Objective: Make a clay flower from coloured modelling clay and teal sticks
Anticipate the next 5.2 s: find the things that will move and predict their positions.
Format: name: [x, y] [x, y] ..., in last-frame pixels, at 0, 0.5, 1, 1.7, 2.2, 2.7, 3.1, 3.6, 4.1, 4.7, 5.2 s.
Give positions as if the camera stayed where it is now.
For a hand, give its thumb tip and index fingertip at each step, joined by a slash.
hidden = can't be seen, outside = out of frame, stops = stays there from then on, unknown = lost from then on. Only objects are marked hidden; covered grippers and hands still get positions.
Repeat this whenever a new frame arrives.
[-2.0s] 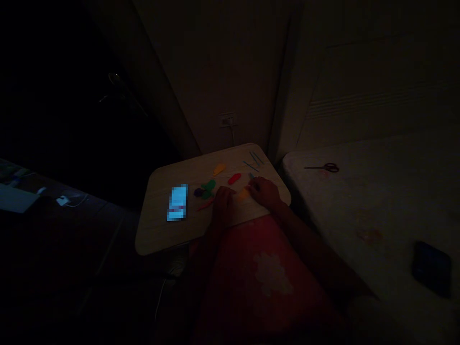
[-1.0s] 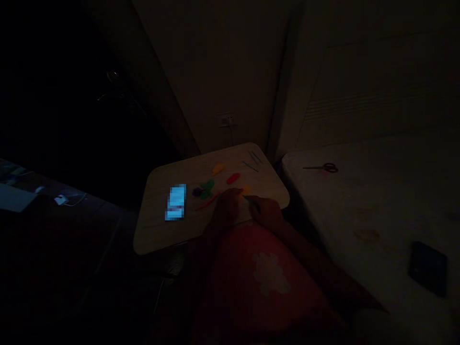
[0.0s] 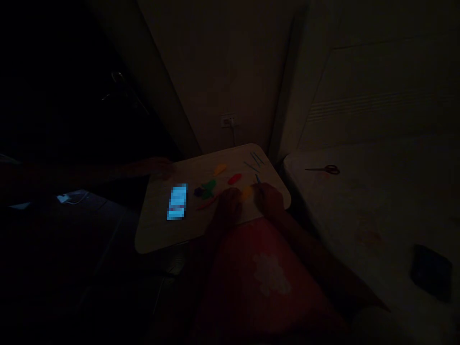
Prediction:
teal sculpting tool: [258, 181] [250, 179] [251, 179] [256, 175] [256, 172] [257, 170] [244, 177] [242, 183] [240, 185] [254, 177] [256, 176]
flat yellow clay petal: [247, 193] [246, 191] [245, 195] [246, 192] [248, 184] stops
yellow clay lump: [221, 170] [221, 170] [221, 170] [221, 170] [220, 166] [224, 165] [236, 190] [238, 197] [240, 194] [245, 189] [221, 178]
left hand: [240, 203]/[244, 195] [242, 205]/[247, 192] [243, 206]/[247, 190] [235, 200]/[236, 192] [231, 173]/[226, 167] [226, 166]/[227, 165] [242, 196]/[242, 196] [244, 198]/[245, 189] [242, 198]/[244, 198] [247, 191]/[245, 197] [224, 185]/[223, 174]
right hand: [257, 191]/[252, 186] [248, 190]/[245, 187] [248, 188]/[246, 185] [251, 185]/[251, 181] [251, 185]/[250, 179] [252, 179]/[248, 174] [238, 194]/[243, 191] [241, 194]/[244, 197] [239, 194]/[244, 200] [254, 181]/[255, 190] [257, 180]/[255, 188]

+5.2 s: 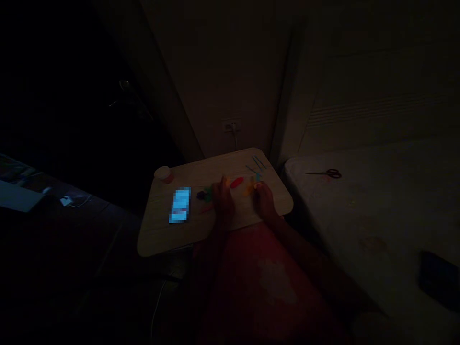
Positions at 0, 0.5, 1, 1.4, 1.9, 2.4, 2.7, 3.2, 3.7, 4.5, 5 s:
teal sculpting tool: [258, 179] [252, 182] [246, 183] [251, 183] stops
small yellow-orange clay strip: [254, 188] [248, 188] [243, 193] [241, 192] [242, 190] [239, 189] [241, 190] [243, 192] stops
left hand: [226, 188]/[225, 177] [228, 193]/[227, 176] [245, 199]/[246, 187] [240, 194]/[245, 194] [235, 191]/[239, 184] [236, 190]/[238, 190] [239, 192]/[236, 192] [239, 194]/[239, 195] [243, 197]/[244, 195] [242, 195]/[244, 197] [241, 197]/[244, 200]
right hand: [259, 183]/[257, 191] [247, 189]/[246, 194] [244, 192]/[242, 198] [246, 191]/[247, 196] [250, 189]/[248, 194] [250, 189]/[248, 194] [248, 190]/[247, 194] [246, 193]/[243, 191] [245, 196]/[245, 196] [244, 193]/[246, 196] [247, 191]/[246, 195]

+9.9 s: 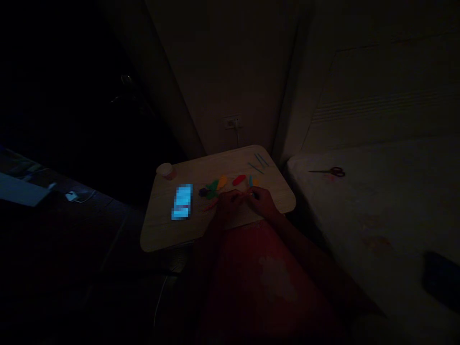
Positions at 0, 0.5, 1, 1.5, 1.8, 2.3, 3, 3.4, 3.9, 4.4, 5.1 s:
left hand: [243, 195]/[244, 199] [243, 194]/[242, 194] [243, 194]/[245, 200] [243, 195]/[242, 195] [243, 192]/[240, 195] [241, 191]/[238, 193] [239, 192]/[242, 192] [239, 193]/[242, 191] [241, 192]/[240, 190] [241, 195]/[239, 201] [239, 191]/[238, 194]

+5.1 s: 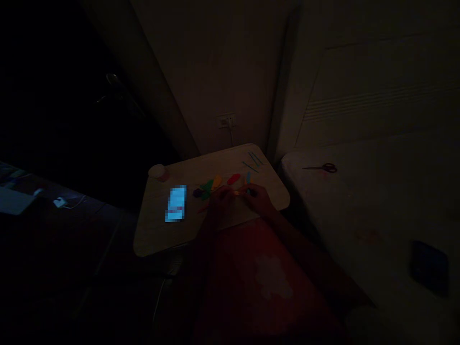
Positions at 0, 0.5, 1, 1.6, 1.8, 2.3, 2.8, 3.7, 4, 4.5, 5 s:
left hand: [234, 191]/[233, 193] [235, 193]/[234, 191] [237, 193]/[235, 194] [236, 193]/[234, 193] [237, 194]/[234, 190] [238, 193]/[238, 196] [237, 194]/[238, 194] [233, 192]/[234, 195] [234, 194]/[234, 199] [236, 192]/[235, 195] [241, 199]/[240, 196]

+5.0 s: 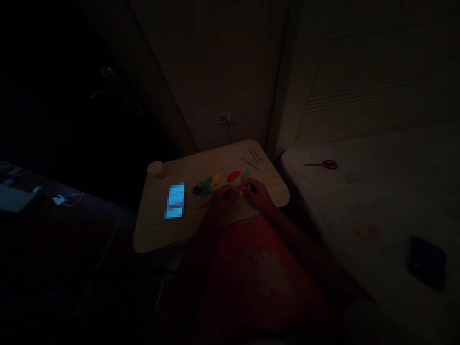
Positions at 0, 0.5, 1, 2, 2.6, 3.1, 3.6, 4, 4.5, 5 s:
teal sculpting tool: [247, 173] [243, 178] [241, 179] [238, 182] [237, 182] [241, 179] stops
left hand: [240, 196]/[239, 193] [240, 196]/[237, 188] [239, 194]/[235, 192] [236, 191]/[233, 200] [235, 192]/[233, 202] [235, 191]/[234, 194] [235, 193]/[231, 197] [235, 191]/[233, 194] [235, 192]/[232, 197] [239, 196]/[237, 189]
right hand: [242, 188]/[241, 188] [239, 190]/[239, 194] [239, 188]/[239, 195] [235, 194]/[237, 199] [236, 195]/[237, 200] [238, 192]/[237, 195] stops

